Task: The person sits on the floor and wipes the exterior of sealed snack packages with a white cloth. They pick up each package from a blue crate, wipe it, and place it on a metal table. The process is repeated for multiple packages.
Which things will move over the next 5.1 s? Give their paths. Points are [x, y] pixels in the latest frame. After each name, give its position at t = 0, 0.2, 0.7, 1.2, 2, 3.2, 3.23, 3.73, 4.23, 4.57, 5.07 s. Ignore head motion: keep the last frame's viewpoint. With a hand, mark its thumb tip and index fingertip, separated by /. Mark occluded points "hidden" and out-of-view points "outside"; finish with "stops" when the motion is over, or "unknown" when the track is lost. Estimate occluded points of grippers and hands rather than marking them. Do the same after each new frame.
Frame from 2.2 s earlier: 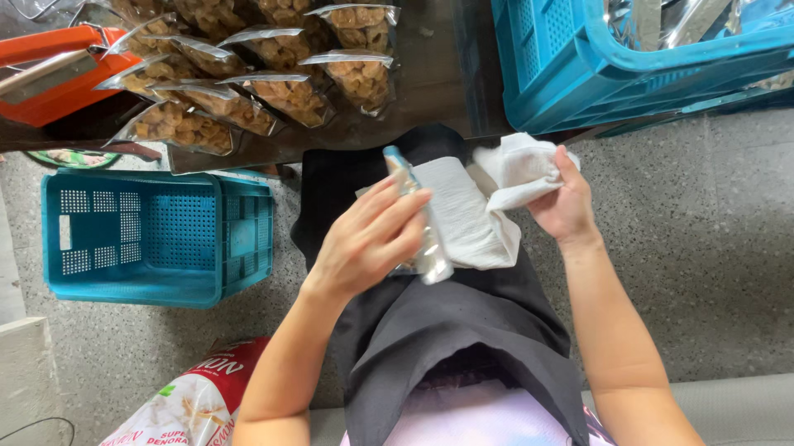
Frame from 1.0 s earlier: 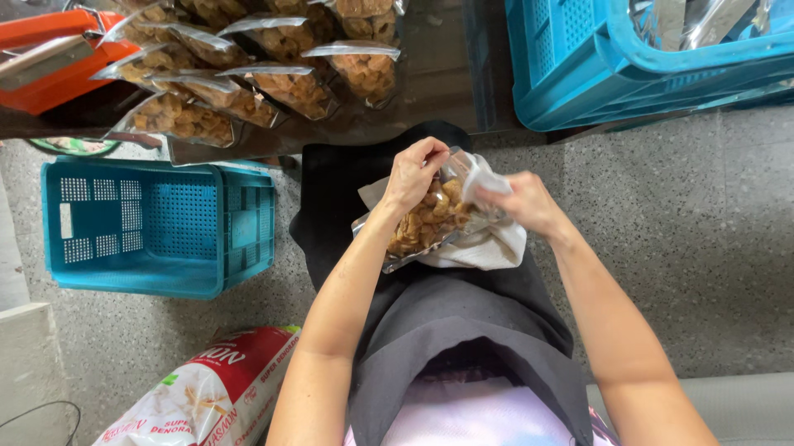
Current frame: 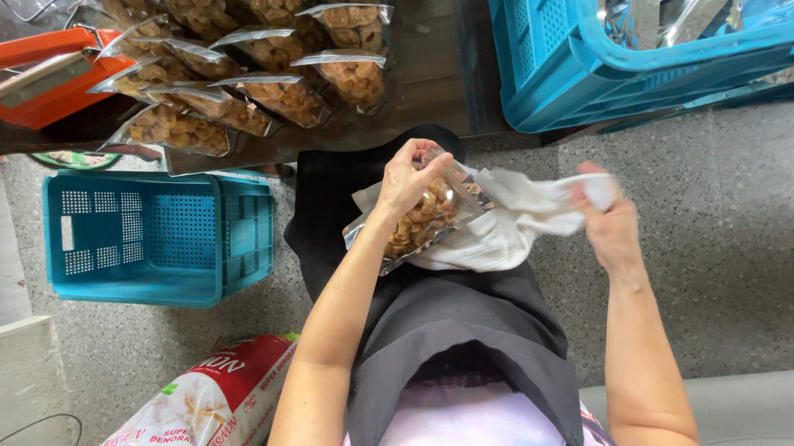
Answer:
white cloth: [515, 217] [530, 198] [513, 212] [482, 232] [485, 226] [491, 228] [491, 228] [497, 211] [472, 210] [466, 208] [459, 216]
clear and silver snack pouch: [422, 213] [423, 211] [422, 211] [420, 223] [420, 220] [421, 213] [421, 213] [409, 211] outside outside outside
left hand: [447, 159]/[435, 149] [459, 160]/[437, 154] [461, 159]/[444, 158] [448, 169]/[444, 149] [436, 157]/[437, 154] [440, 151]/[439, 154] [441, 151]/[440, 154] [426, 163]/[418, 161] outside outside outside
right hand: [572, 193]/[575, 171] [607, 154]/[593, 145] [564, 140]/[536, 141] [452, 181]/[459, 160] [449, 177]/[455, 174] [481, 209]/[495, 204] [483, 209]/[498, 204] [555, 164]/[542, 165] [421, 213]/[425, 202] [431, 193]/[431, 184] outside

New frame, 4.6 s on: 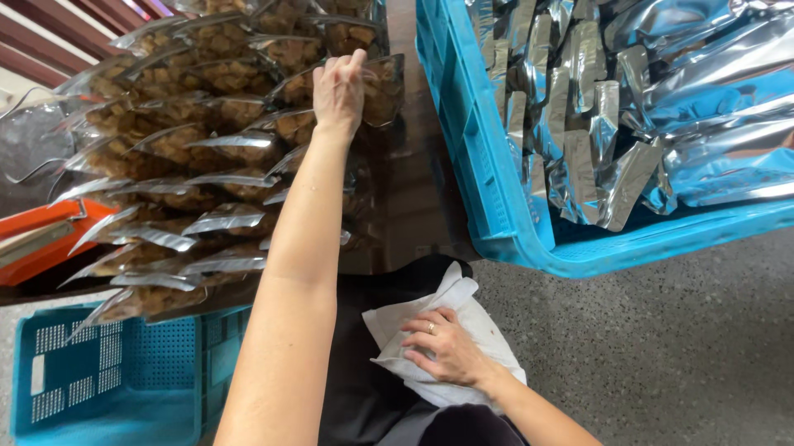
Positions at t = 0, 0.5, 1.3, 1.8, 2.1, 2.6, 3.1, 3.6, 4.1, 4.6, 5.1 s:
white cloth: [449, 334] [443, 344] [443, 344] [443, 344] [451, 337] [527, 354] [461, 316] [520, 348] [459, 328] [544, 328] [456, 317]
clear and silver snack pouch: [376, 89] [371, 86] [370, 128] [370, 128] [370, 128] hidden hidden hidden hidden hidden hidden
clear and silver snack pouch: [732, 164] [732, 164] outside [305, 339] [293, 348] [402, 340] [388, 341] [407, 330] [392, 334] [397, 356] [382, 365]
left hand: [355, 71]/[360, 63] [351, 61]/[353, 54] [605, 234]/[583, 139] [257, 424]/[261, 362] [249, 430]/[249, 372] [352, 374]/[352, 338] [354, 365]/[357, 345] [357, 360]/[369, 354] [351, 365]/[362, 360] [349, 397]/[350, 395] [349, 407]/[350, 411]
right hand: [407, 358]/[406, 347] outside outside/[783, 260] [454, 369]/[452, 353] [386, 381]/[380, 360] [607, 396]/[570, 350] [410, 338]/[407, 317] [549, 427]/[514, 363] [438, 319]/[433, 294] [656, 405]/[616, 345] [416, 342]/[406, 312]

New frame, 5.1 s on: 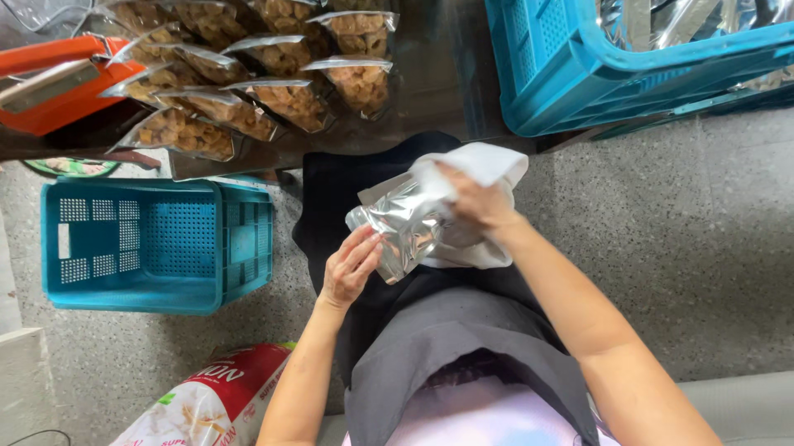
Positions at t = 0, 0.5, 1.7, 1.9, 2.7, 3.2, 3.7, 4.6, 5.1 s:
white cloth: [478, 198] [444, 189] [443, 205] [477, 213] [489, 225] [480, 227] [484, 229] [507, 220] [501, 220]
clear and silver snack pouch: [407, 223] [375, 215] [399, 252] [409, 226] [428, 225] [431, 229] stops
left hand: [376, 248]/[379, 247] [388, 229]/[384, 232] [382, 242]/[382, 246] [382, 246]/[380, 250] [431, 167]/[428, 145] [435, 172]/[433, 171] [436, 174]/[439, 167] [463, 172]/[443, 163] [465, 174]/[455, 179]
right hand: [442, 203]/[437, 169] [424, 255]/[402, 203] [419, 246]/[388, 212] [456, 192]/[452, 166] [482, 229]/[482, 226] [456, 188]/[463, 194] [449, 174]/[459, 177] [535, 175]/[518, 169] [488, 189]/[484, 181]

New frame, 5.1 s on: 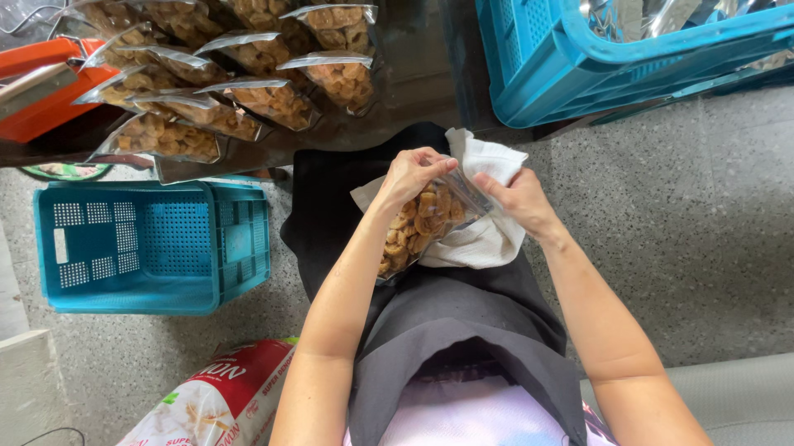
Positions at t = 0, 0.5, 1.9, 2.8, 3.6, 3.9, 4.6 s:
white cloth: [493, 211] [490, 222] [497, 215] [491, 216] [491, 216] [492, 218] [474, 233]
left hand: [454, 164]/[444, 169] [446, 169]/[442, 171] [452, 165]/[443, 167] [454, 165]/[441, 161] [454, 162]/[440, 165] [444, 165]/[441, 164] [440, 161]/[425, 151]
right hand: [477, 179]/[473, 171] [479, 172]/[474, 167] [500, 170]/[498, 161] [501, 162]/[487, 161] [481, 168]/[473, 167] [483, 166]/[474, 165] [444, 182]/[448, 173]

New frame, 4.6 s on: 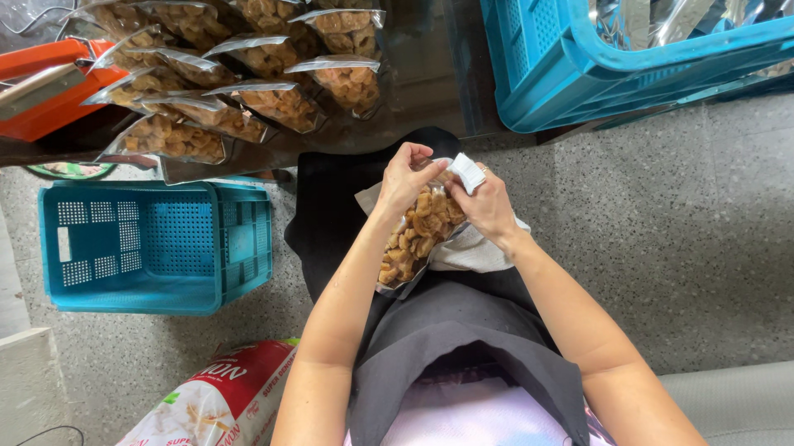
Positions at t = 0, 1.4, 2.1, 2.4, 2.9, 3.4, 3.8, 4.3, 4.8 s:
white cloth: [478, 235] [478, 234] [480, 234] [493, 222] [505, 204] [468, 229] [469, 230] [477, 230] [480, 230]
left hand: [444, 164]/[429, 153] [428, 163]/[425, 147] [438, 170]/[429, 146] [431, 167]/[426, 141] [435, 170]/[418, 132] [442, 174]/[424, 130] [427, 168]/[428, 158] [436, 171]/[437, 170] [438, 170]/[436, 170]
right hand: [447, 184]/[452, 175] [442, 179]/[452, 177] [440, 180]/[455, 175] [480, 160]/[514, 111] [513, 172]/[507, 166] [458, 189]/[457, 168] [442, 190]/[455, 175] [442, 179]/[456, 158] [447, 179]/[446, 153]

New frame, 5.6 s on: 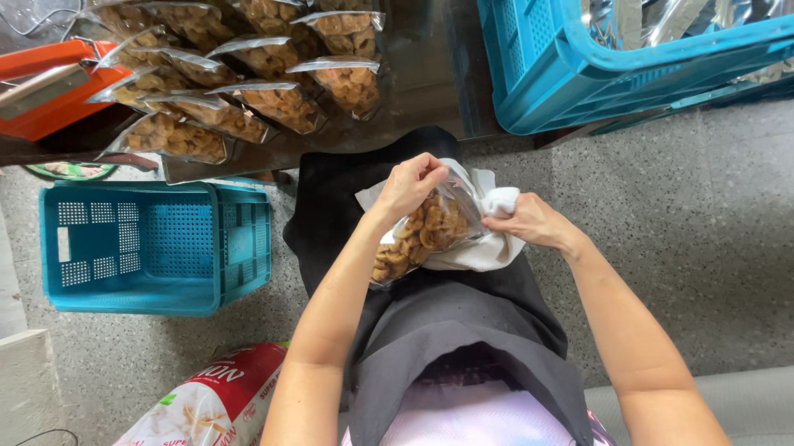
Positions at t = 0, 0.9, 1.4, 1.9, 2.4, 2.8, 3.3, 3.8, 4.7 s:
white cloth: [490, 229] [458, 207] [458, 207] [458, 207] [432, 220] [449, 226] [483, 194] [464, 220] [514, 206]
clear and silver snack pouch: [426, 230] outside outside [387, 16] stops
clear and silver snack pouch: hidden outside outside outside [303, 205] [317, 214] [402, 217] [402, 215] [414, 207]
left hand: [445, 170]/[443, 171] outside outside [504, 26]/outside [251, 235]/[243, 202] [265, 249]/[261, 217] [364, 219]/[377, 207] [357, 220]/[372, 211] [364, 212]/[378, 203]
right hand: [484, 224]/[490, 220] [533, 227]/[511, 199] outside outside [385, 257]/[406, 233] [499, 202]/[472, 187] [475, 214]/[453, 196] [468, 163]/[465, 156] [595, 174]/[560, 156]

